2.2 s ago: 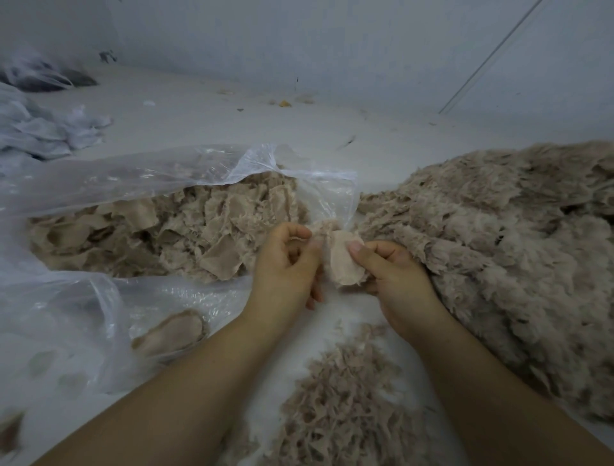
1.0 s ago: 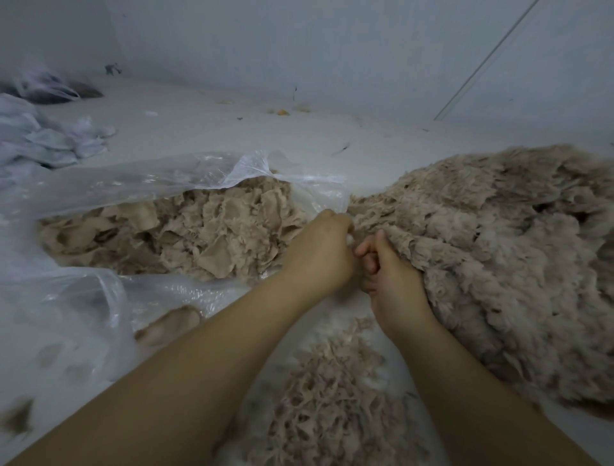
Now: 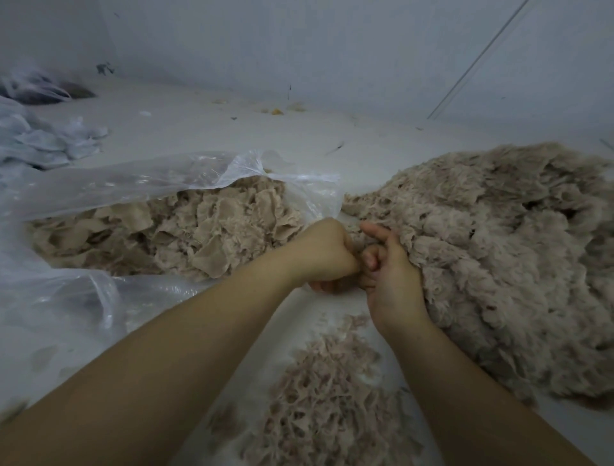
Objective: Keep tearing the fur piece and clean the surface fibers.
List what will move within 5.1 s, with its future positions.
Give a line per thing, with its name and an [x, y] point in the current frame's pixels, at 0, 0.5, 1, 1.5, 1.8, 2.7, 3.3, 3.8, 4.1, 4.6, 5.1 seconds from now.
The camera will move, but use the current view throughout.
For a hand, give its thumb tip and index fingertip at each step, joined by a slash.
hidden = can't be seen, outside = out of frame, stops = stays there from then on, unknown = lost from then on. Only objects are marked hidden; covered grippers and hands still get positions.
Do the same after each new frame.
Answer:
small oval beige fur piece: hidden [362, 237] [339, 278] [328, 257] [327, 252] [318, 250] [323, 247] [310, 235] [318, 245] [336, 252] [329, 258]
left hand: [343, 265]/[352, 269] [341, 255]/[341, 254] [322, 287]/[333, 289] [316, 271]/[324, 272] [341, 267]/[333, 241] [298, 251]/[314, 243] [325, 250]/[325, 262] [304, 236]/[308, 247] [309, 238]/[309, 255] [334, 304]/[321, 319] [322, 251]/[315, 272]
right hand: [385, 230]/[359, 226] [380, 232]/[358, 225] [374, 229]/[354, 240] [372, 228]/[356, 267] [368, 231]/[356, 269] [356, 245]/[357, 263] [332, 242]/[337, 268] [336, 251]/[336, 259] [332, 247]/[327, 252] [342, 235]/[339, 246] [336, 241]/[323, 264]

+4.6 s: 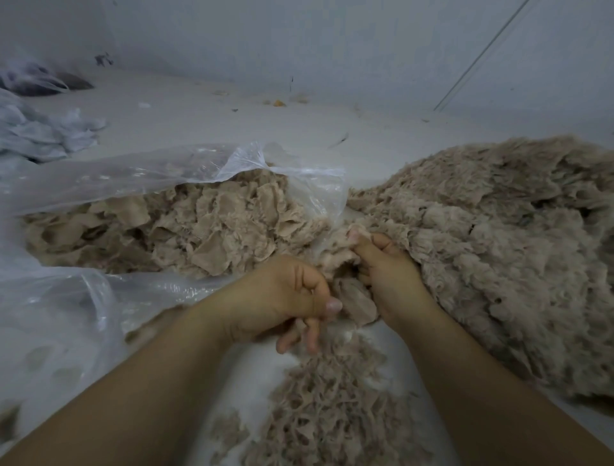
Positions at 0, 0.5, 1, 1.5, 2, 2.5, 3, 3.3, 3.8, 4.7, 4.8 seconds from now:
small oval beige fur piece: [342, 248] [334, 255] [337, 257] [324, 260] [324, 253] [318, 243] [276, 212] hidden hidden hidden hidden
small oval beige fur piece: [357, 301] [357, 301] [357, 301] [357, 301] [357, 301] [357, 301] [357, 301] [357, 301] [349, 298] [336, 273] [338, 274]
left hand: [341, 303]/[326, 319] [327, 248]/[320, 269] [326, 314]/[333, 320] [311, 235]/[312, 252] [305, 229]/[307, 244] [300, 233]/[307, 234] [261, 227]/[268, 226] [343, 258]/[330, 255] [344, 255]/[331, 262] [327, 250]/[326, 252] [327, 251]/[326, 254]
right hand: [348, 231]/[344, 242] [342, 237]/[328, 261] [345, 234]/[338, 258] [331, 244]/[320, 259] [325, 251]/[327, 270] [336, 248]/[330, 263] [363, 228]/[341, 233] [361, 230]/[343, 232] [342, 239]/[332, 244] [334, 244]/[323, 243] [335, 242]/[326, 237]

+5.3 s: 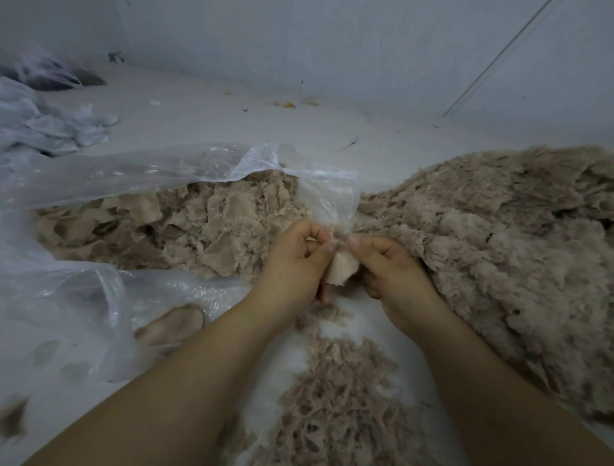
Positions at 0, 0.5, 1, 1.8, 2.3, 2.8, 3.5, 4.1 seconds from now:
small oval beige fur piece: [342, 264] [338, 273] [342, 252] [325, 241] [275, 215] hidden hidden hidden
ragged beige fur clump: hidden hidden hidden hidden [315, 243] [308, 236] [313, 235] [307, 227]
left hand: [329, 243]/[328, 248] [324, 240]/[330, 256] [333, 250]/[329, 258] [310, 248]/[308, 225] [260, 222]/[272, 213] [296, 230]/[291, 243] [311, 240]/[306, 243] [307, 232]/[309, 238]
right hand: [349, 236]/[341, 257] [345, 251]/[351, 255] [354, 238]/[353, 248] [342, 250]/[342, 228] [346, 265]/[350, 274] [354, 249]/[361, 265] [337, 240]/[348, 284] [332, 248]/[334, 248]

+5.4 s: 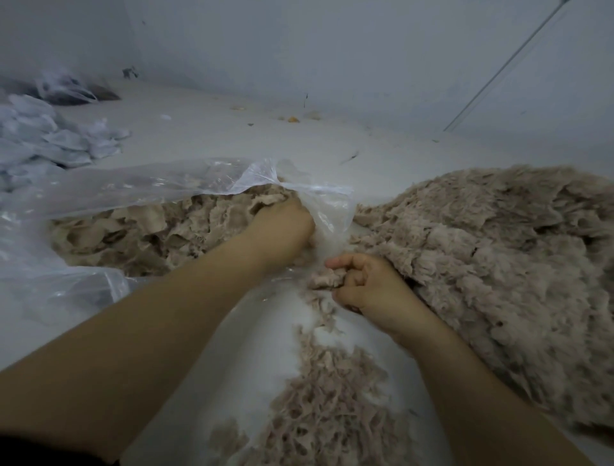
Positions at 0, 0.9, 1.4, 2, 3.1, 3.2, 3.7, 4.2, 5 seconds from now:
left hand: [292, 236]/[293, 242] [294, 258]/[303, 247] [342, 311]/[334, 261] [320, 260]/[324, 273] [326, 257]/[322, 272] [322, 251]/[315, 234] [328, 253]/[322, 267] [312, 252]/[317, 271] [326, 273]/[335, 267]
right hand: [331, 293]/[325, 267] [338, 272]/[336, 274] [340, 274]/[336, 276] [343, 245]/[346, 283] [342, 256]/[349, 284] [342, 253]/[354, 287] [337, 254]/[344, 289] [332, 259]/[338, 283] [340, 254]/[343, 286]

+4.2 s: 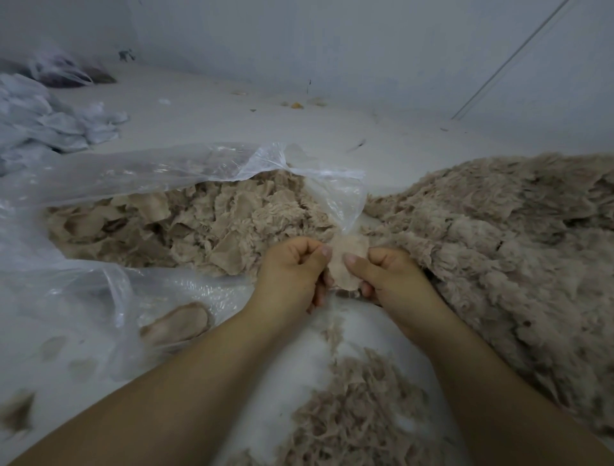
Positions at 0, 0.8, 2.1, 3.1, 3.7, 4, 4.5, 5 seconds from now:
small oval beige fur piece: hidden hidden [360, 269] [350, 272] [359, 259] [349, 262] [353, 260] [348, 269]
left hand: [324, 243]/[329, 263] [340, 266]/[350, 260] [339, 252]/[346, 260] [331, 249]/[344, 250] [341, 296]/[372, 287] [334, 278]/[336, 295] [332, 310]/[357, 327] [350, 258]/[335, 270]
right hand: [345, 251]/[351, 276] [353, 246]/[357, 279] [368, 246]/[352, 253] [346, 251]/[342, 270] [360, 241]/[358, 259] [354, 242]/[355, 260] [360, 240]/[366, 261] [353, 243]/[341, 267]

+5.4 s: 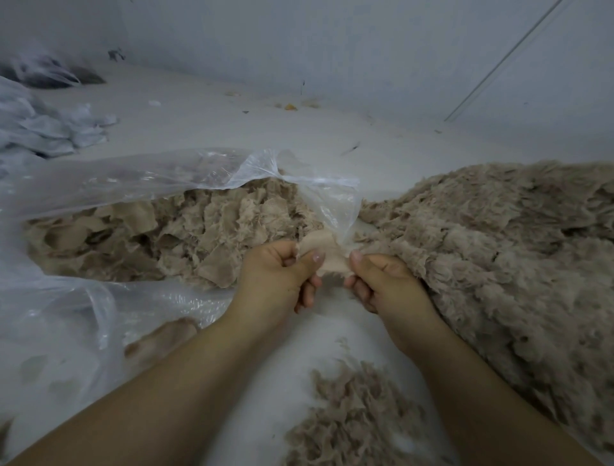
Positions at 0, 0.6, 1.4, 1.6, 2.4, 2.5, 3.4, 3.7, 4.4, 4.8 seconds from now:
left hand: [318, 252]/[313, 271] [303, 251]/[300, 254] [341, 251]/[352, 238] [361, 274]/[371, 273] [325, 286]/[332, 284] [328, 293]/[345, 295] [309, 265]/[321, 267] [333, 315]/[359, 321] [364, 290]/[341, 289] [337, 262]/[333, 265]
right hand: [351, 248]/[346, 283] [365, 245]/[354, 269] [394, 236]/[368, 267] [397, 236]/[370, 265] [398, 236]/[374, 240] [398, 237]/[371, 238] [363, 246]/[362, 260] [365, 243]/[362, 263] [358, 246]/[353, 270] [362, 248]/[364, 261]

